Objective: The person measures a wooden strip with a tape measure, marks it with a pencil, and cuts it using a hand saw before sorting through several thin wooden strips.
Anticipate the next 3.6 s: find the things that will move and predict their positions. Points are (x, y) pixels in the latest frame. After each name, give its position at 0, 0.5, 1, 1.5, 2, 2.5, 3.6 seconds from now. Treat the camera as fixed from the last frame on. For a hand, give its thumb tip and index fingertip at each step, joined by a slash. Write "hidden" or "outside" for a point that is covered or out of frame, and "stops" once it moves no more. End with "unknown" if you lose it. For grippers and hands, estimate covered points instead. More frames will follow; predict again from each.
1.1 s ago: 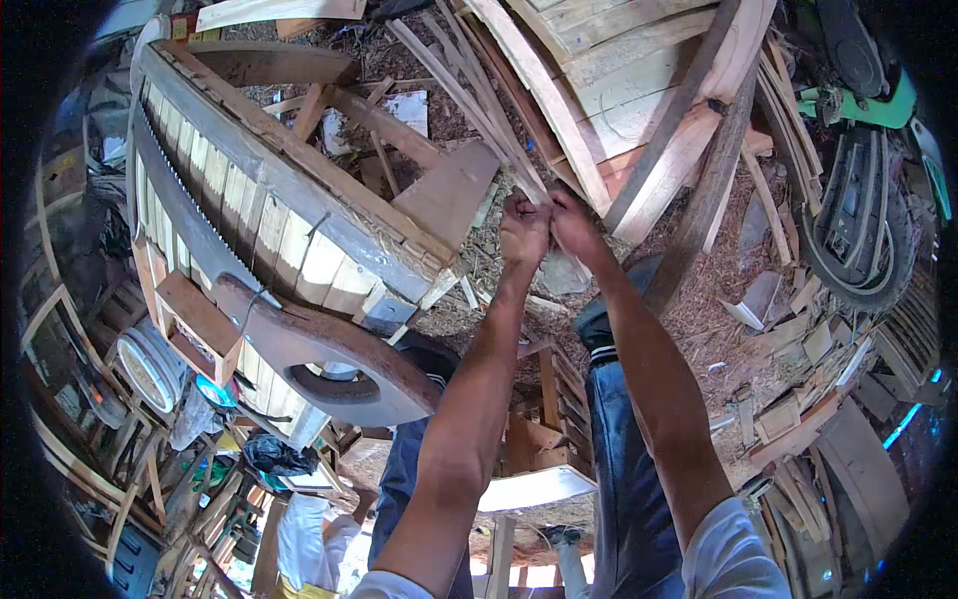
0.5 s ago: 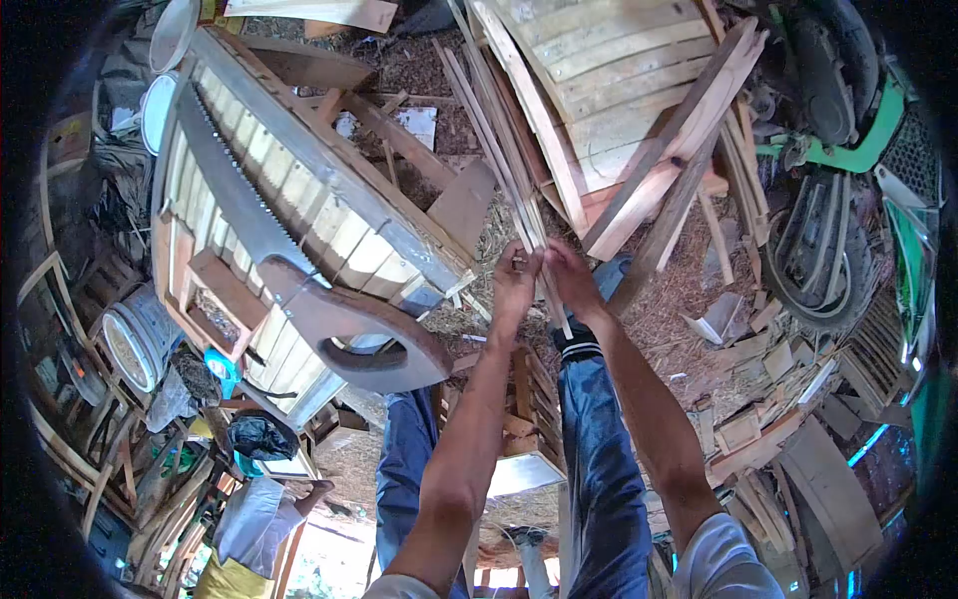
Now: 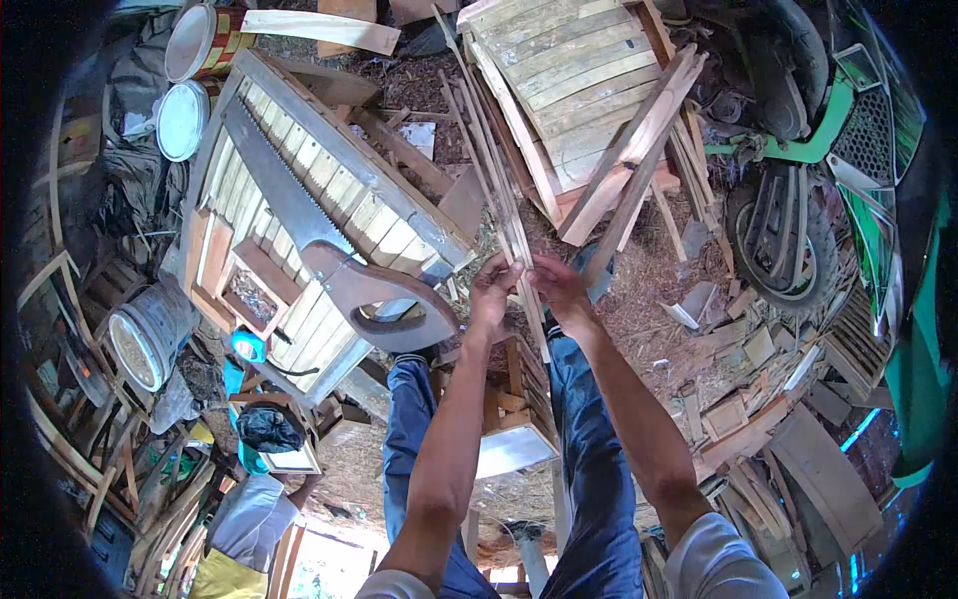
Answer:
bundle of thin wooden strips: (495, 180) (504, 205) (500, 214) (506, 217) (501, 227) (500, 220) (513, 217)
left hand: (520, 266)/(515, 253) (532, 295)/(533, 284) (528, 314)/(527, 299) (528, 312)/(529, 292) (520, 302)/(523, 280) (517, 295)/(519, 276) (528, 283)/(519, 261)
right hand: (528, 273)/(527, 260) (539, 306)/(533, 285) (535, 328)/(536, 293) (533, 332)/(538, 291) (535, 343)/(541, 298) (528, 335)/(537, 283) (534, 336)/(543, 320)

